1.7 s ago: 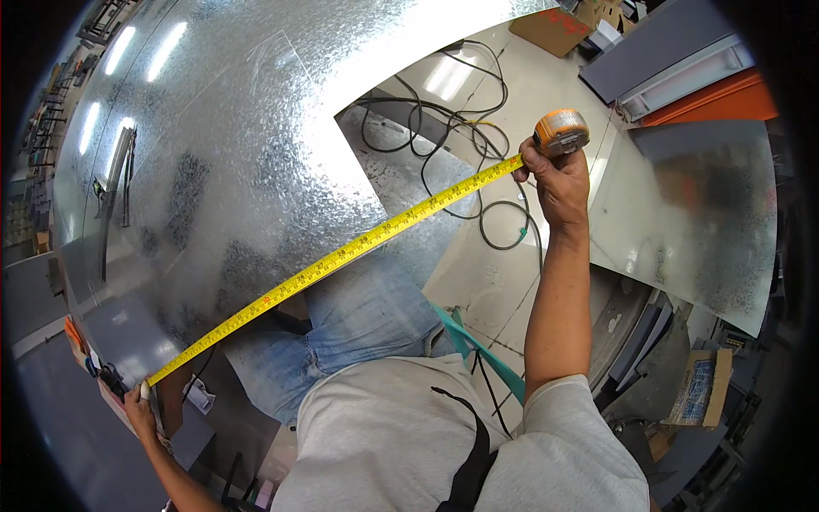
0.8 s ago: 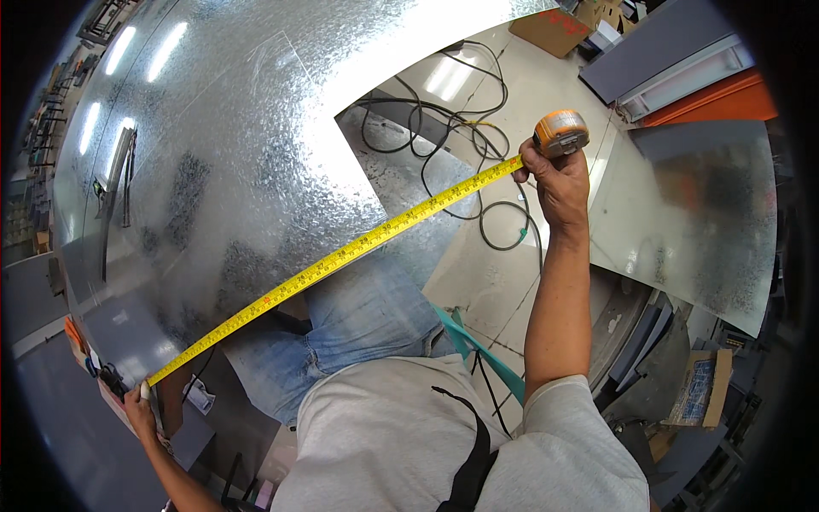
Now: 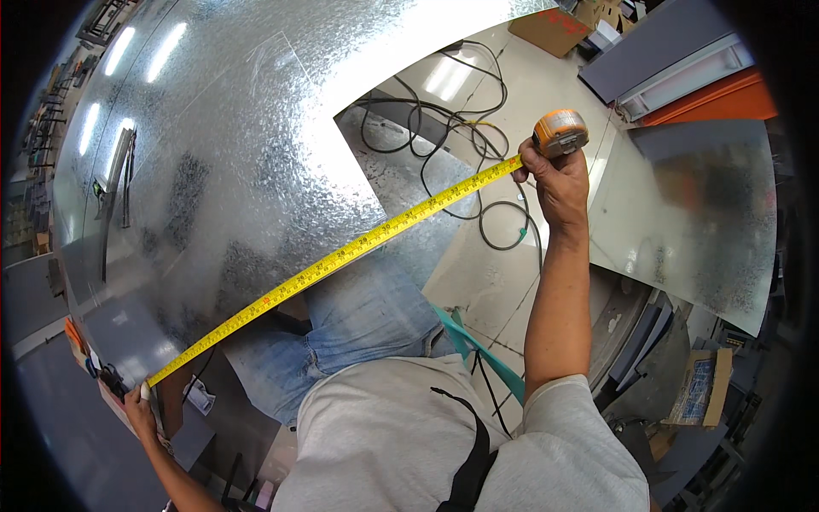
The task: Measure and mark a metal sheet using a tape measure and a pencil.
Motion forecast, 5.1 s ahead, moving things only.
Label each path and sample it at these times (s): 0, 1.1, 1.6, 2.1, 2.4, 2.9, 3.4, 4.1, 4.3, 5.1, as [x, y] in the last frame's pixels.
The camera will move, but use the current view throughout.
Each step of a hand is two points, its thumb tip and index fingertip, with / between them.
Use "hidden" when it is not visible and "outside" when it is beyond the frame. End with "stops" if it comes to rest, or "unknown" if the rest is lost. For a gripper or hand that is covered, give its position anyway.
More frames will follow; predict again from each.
orange tape measure with yellow blade: [561, 133] [560, 133] [574, 145] stops

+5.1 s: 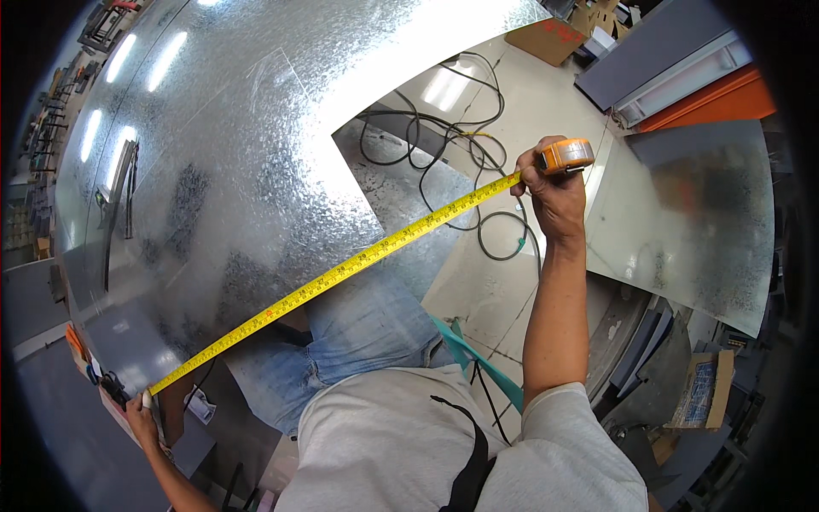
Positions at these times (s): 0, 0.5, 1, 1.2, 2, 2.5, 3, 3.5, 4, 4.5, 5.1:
orange tape measure with yellow blade: [564, 156] [565, 157] [565, 156] [564, 155] [564, 155] [564, 155] [564, 154] [563, 155] [565, 156] [584, 154] [515, 6]

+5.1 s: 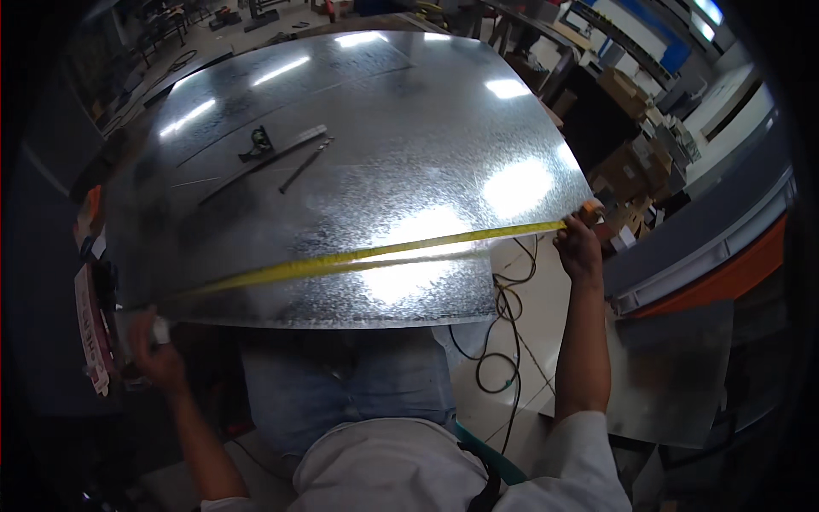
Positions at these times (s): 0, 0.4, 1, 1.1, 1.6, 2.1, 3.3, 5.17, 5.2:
orange tape measure with yellow blade: [590, 212] [539, 161] [539, 166] [541, 168] [547, 165] stops
left hand: [159, 327]/[151, 311] [313, 483]/[305, 454] [380, 450]/[382, 427] [324, 438]/[313, 414] [138, 377]/[148, 352] [90, 392]/[109, 356] [113, 412]/[122, 360] [106, 403]/[125, 352] [103, 401]/[123, 353]
right hand: [567, 217]/[570, 212] [520, 173]/[520, 173] [525, 179]/[525, 174] [529, 179]/[527, 166] [538, 177]/[536, 176] stops

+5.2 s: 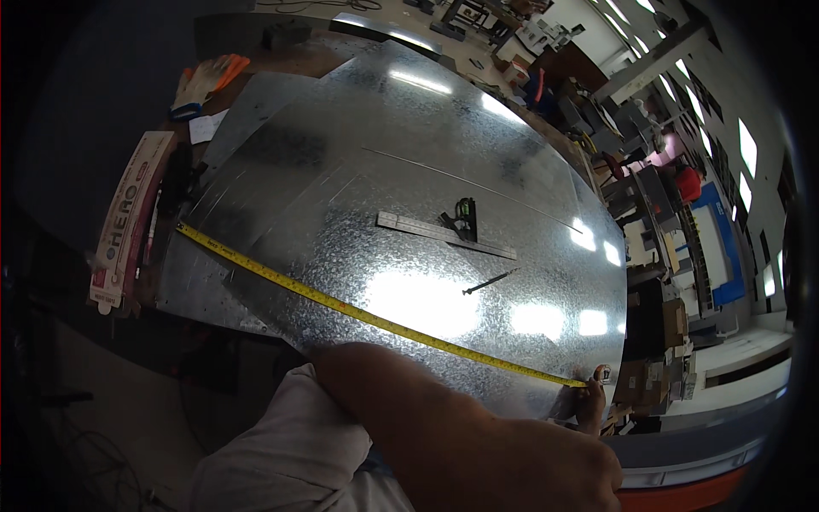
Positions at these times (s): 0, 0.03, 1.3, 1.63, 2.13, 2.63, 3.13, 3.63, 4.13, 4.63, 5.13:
orange tape measure with yellow blade: [603, 375] [602, 374] [577, 467] [568, 464] [576, 468] [568, 463] [545, 342] [530, 257] stops
left hand: outside outside [469, 458]/[456, 424] [461, 466]/[455, 434] [446, 453]/[444, 429] [452, 460]/[441, 427] [446, 323]/[455, 282] [482, 279]/[483, 238] [492, 276]/[486, 248] [484, 267]/[474, 235] [466, 224]/[469, 199]
right hand: [592, 379]/[592, 377] [591, 379]/[592, 376] [562, 458]/[569, 441] [547, 447]/[556, 441] [568, 446]/[561, 452] [559, 442]/[560, 447] [531, 330]/[534, 336] [526, 253]/[535, 254] [513, 481]/[505, 469] [412, 459]/[407, 450] [383, 430]/[384, 419]

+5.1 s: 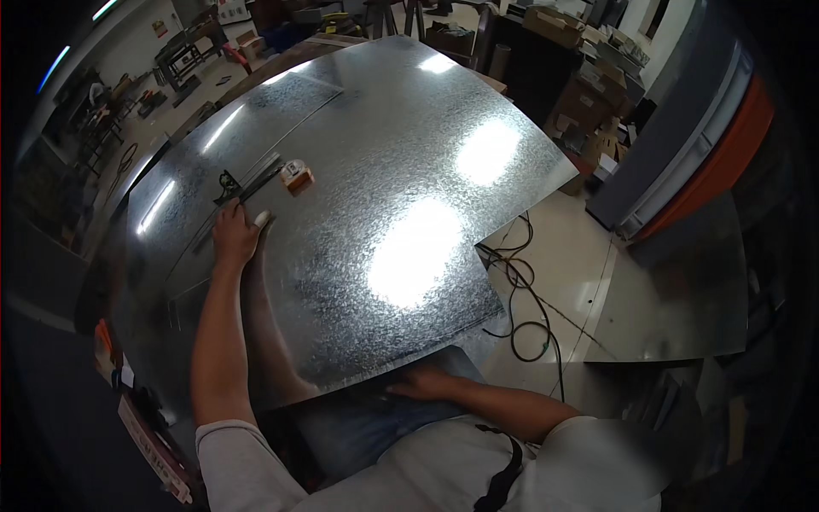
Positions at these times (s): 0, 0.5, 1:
left hand: [255, 221]/[240, 206] [290, 252]/[273, 246] [292, 225]/[267, 236]
right hand: [389, 391]/[393, 378] [384, 368]/[373, 369] [379, 354]/[366, 349]

